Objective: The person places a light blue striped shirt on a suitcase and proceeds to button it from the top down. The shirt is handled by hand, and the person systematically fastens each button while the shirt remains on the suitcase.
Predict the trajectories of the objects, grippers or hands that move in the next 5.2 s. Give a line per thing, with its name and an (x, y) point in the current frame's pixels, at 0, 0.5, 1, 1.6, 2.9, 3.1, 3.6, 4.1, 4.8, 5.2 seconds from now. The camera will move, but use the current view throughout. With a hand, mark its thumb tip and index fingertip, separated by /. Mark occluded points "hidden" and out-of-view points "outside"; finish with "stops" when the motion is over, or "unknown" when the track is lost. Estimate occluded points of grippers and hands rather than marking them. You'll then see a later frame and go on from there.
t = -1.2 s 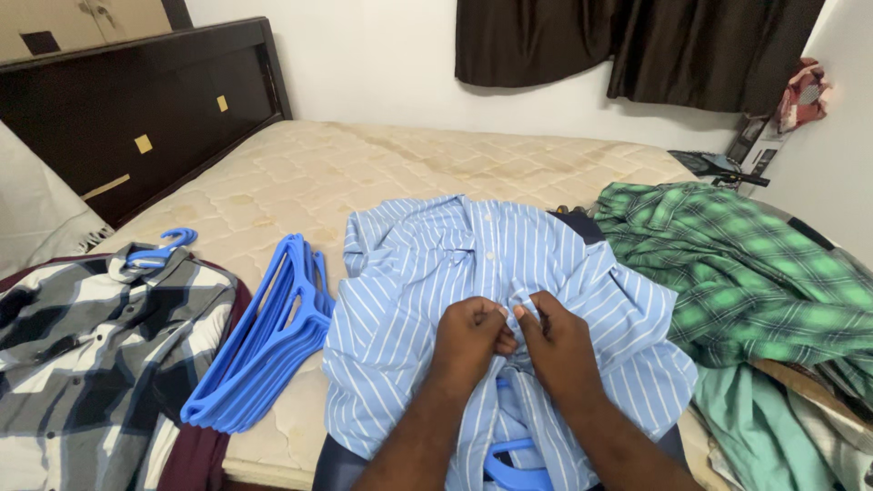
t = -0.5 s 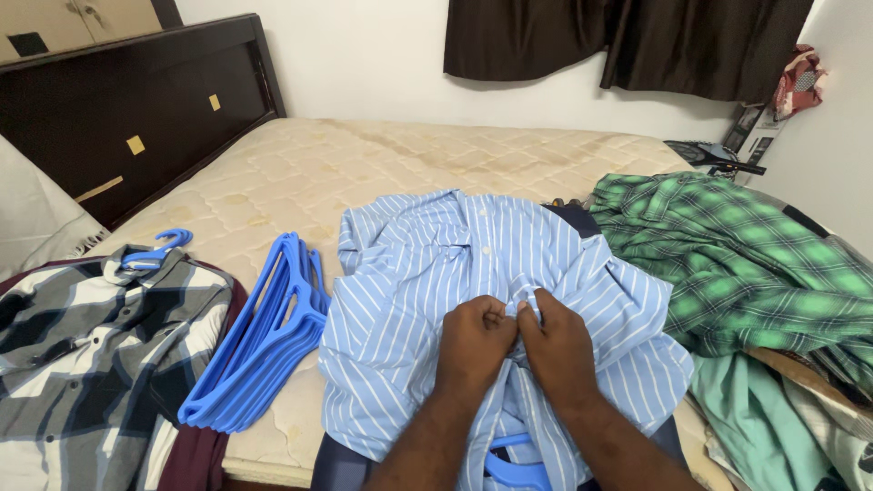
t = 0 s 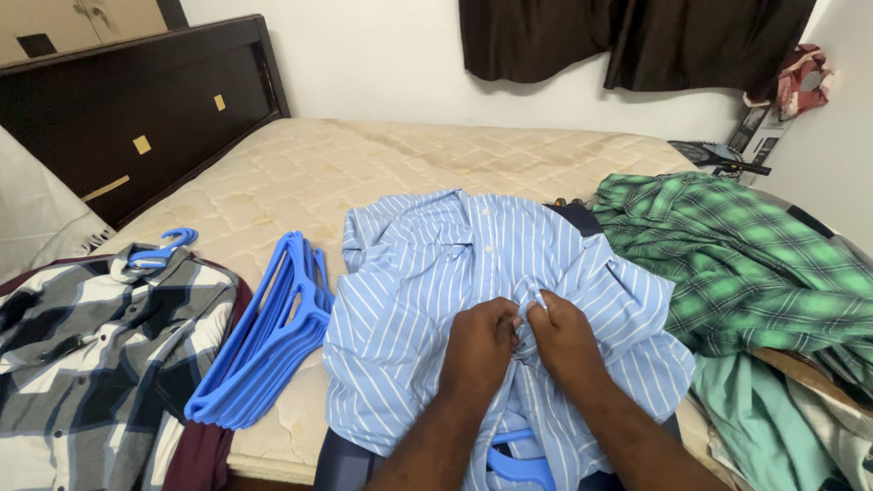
right hand: (532, 306)/(531, 315) (528, 310)/(526, 321) (529, 311)/(526, 328) (538, 311)/(536, 326) (518, 324)/(523, 323) (516, 328)/(539, 332) (522, 330)/(533, 322) (531, 338)/(524, 325) (523, 322)/(543, 317) (526, 323)/(530, 316)

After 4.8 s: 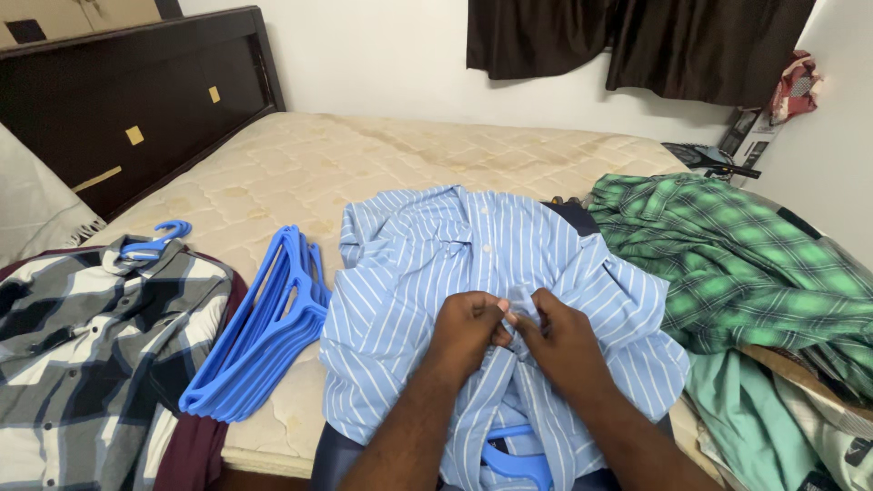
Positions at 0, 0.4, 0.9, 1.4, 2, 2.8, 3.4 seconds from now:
left hand: (506, 305)/(510, 316) (505, 308)/(510, 313) (505, 311)/(509, 316) (519, 320)/(511, 316) (523, 309)/(514, 302) (321, 329)/(323, 341) (354, 251)/(350, 254)
right hand: (517, 318)/(537, 314) (520, 319)/(524, 313) (522, 323)/(526, 320) (528, 309)/(526, 328) (530, 305)/(538, 325) (558, 329)/(564, 350) (554, 340)/(555, 354)

